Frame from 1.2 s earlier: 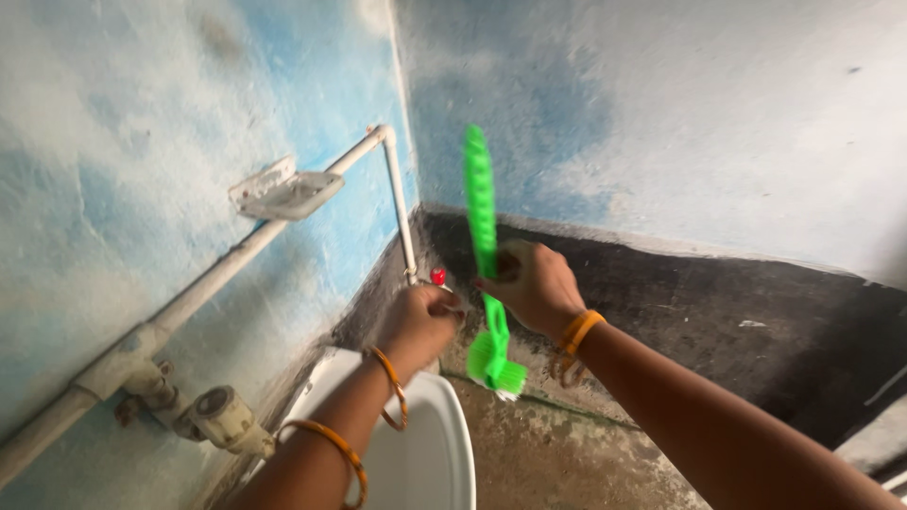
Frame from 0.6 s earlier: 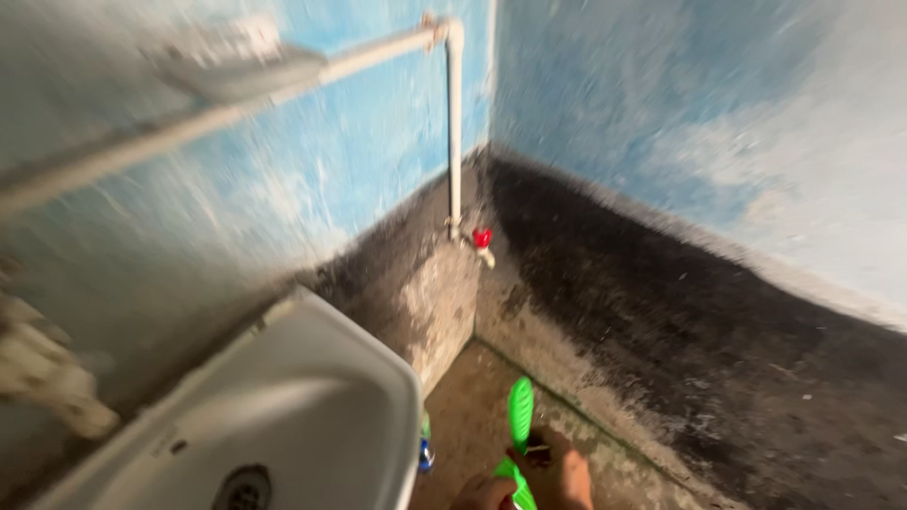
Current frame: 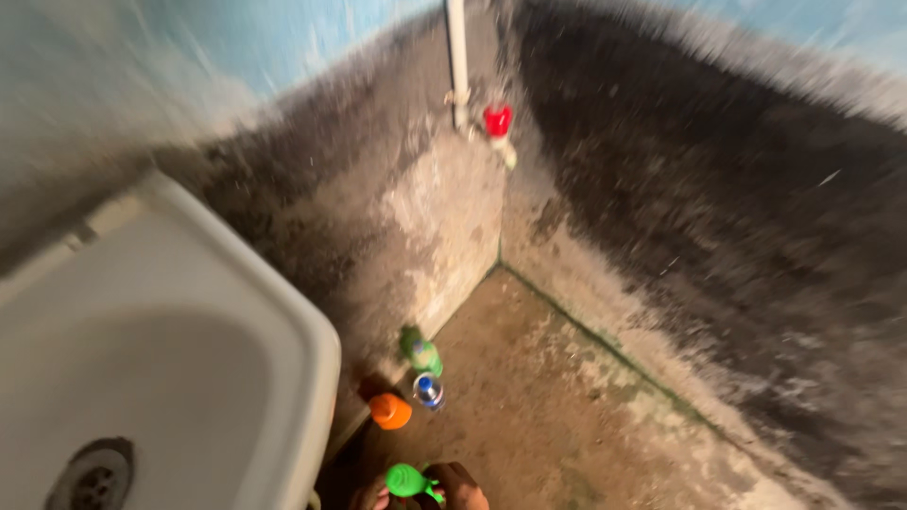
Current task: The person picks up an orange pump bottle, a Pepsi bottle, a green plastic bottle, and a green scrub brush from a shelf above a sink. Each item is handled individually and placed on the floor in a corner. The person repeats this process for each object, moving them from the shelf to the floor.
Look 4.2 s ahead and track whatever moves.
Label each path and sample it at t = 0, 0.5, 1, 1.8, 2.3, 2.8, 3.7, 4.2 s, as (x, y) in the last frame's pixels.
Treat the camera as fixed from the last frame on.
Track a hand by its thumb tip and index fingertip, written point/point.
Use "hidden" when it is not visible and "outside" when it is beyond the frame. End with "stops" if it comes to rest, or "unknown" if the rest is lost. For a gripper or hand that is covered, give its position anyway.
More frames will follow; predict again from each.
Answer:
green scrub brush: (419, 486) (382, 462) (368, 445) (362, 423) (364, 414) (371, 419) (371, 419) hidden
left hand: (393, 469)/(388, 456) (360, 467)/(351, 455) (337, 443)/(330, 440) (322, 416)/(319, 421) (322, 412)/(316, 410) (343, 437)/(310, 435) (474, 351)/(456, 310) (595, 344)/(579, 287)
right hand: (420, 494)/(425, 475) (372, 476)/(379, 462) (359, 458)/(363, 448) (360, 458)/(367, 432) (361, 457)/(365, 433) (385, 460)/(390, 435) (490, 346)/(511, 318) (636, 318)/(669, 277)

